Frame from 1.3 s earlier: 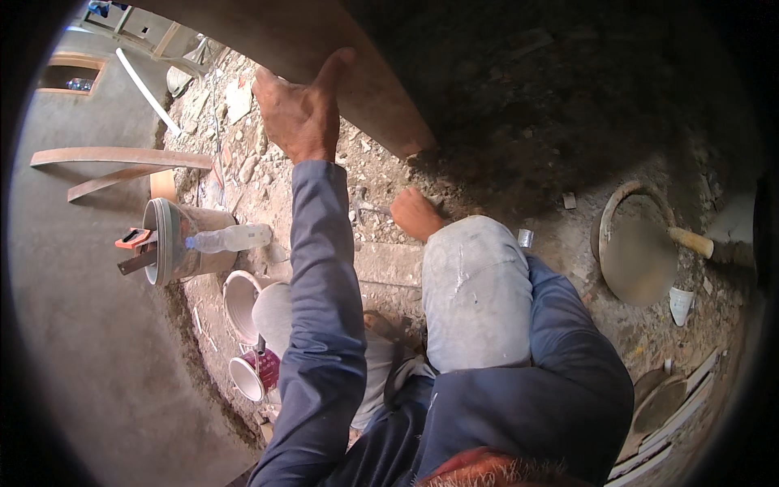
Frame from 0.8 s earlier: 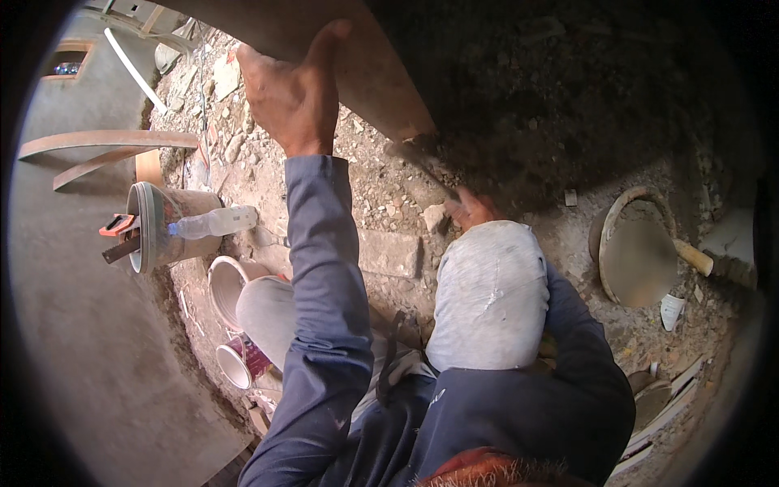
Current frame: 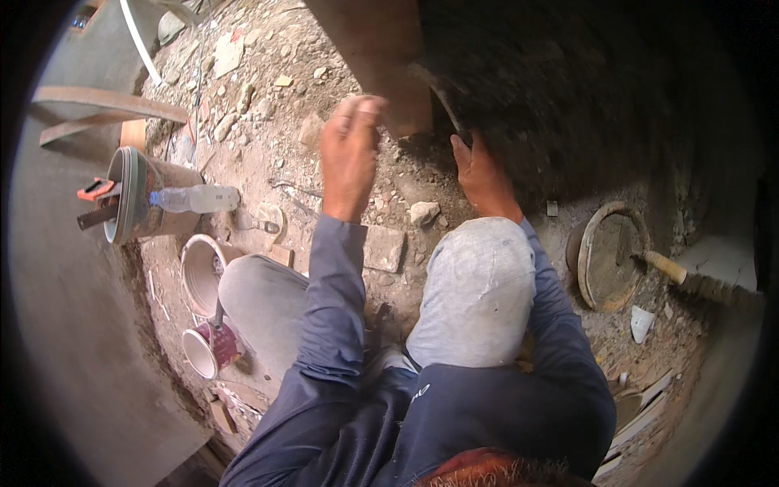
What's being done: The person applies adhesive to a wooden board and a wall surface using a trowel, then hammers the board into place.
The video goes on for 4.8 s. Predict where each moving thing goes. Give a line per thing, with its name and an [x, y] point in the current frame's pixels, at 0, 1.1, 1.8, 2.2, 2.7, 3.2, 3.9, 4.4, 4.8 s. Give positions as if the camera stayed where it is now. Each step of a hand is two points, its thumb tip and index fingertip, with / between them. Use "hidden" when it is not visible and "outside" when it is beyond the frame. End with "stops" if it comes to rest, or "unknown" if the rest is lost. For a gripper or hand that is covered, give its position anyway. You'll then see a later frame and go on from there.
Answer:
metal claw hammer: [446, 105] [505, 101] [580, 185] [516, 89] [468, 50] [563, 138] [498, 123] [526, 102] [520, 110]
left hand: [370, 99]/[381, 105] [399, 46]/[410, 43] [404, 47]/[418, 43] [398, 45]/[411, 38] [392, 78]/[338, 60] [416, 69]/[359, 64] stops
right hand: [455, 139]/[468, 130] [492, 145]/[499, 143] [502, 177]/[510, 174] [492, 140]/[507, 141] [475, 101]/[487, 90] [509, 144]/[510, 144] [489, 152]/[501, 136] [511, 135]/[520, 134] [496, 148]/[509, 137]

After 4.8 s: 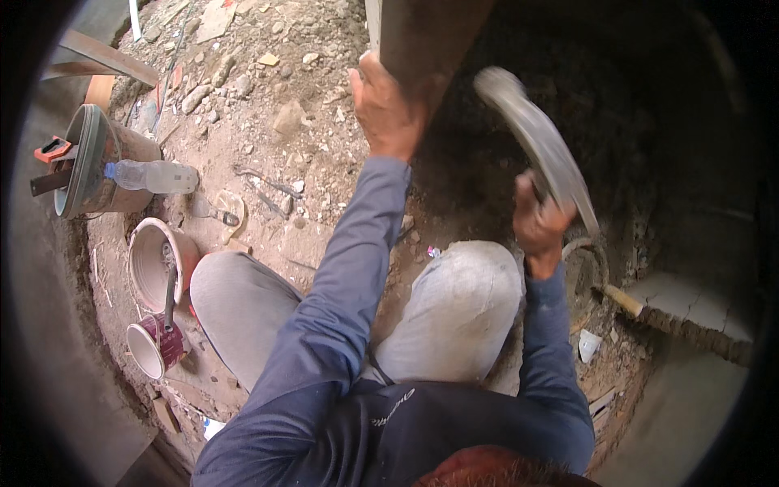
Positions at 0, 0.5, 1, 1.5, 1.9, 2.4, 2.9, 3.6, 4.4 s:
metal claw hammer: [539, 152] [525, 139] [602, 242] [515, 147] [482, 121] [512, 138] [439, 191] [452, 173] [476, 137]
left hand: [440, 80]/[384, 56] [425, 76]/[383, 55] [436, 77]/[388, 54] [428, 78]/[394, 55] [435, 77]/[386, 52] [428, 81]/[381, 56] [400, 91]/[353, 51] [407, 95]/[358, 52] [436, 88]/[394, 55]
right hand: [508, 183]/[522, 175] [513, 188]/[525, 178] [537, 206]/[534, 208] [499, 176]/[516, 174] [488, 150]/[505, 149] [499, 167]/[509, 163] [460, 213]/[472, 212] [476, 209]/[484, 210] [481, 174]/[497, 157]

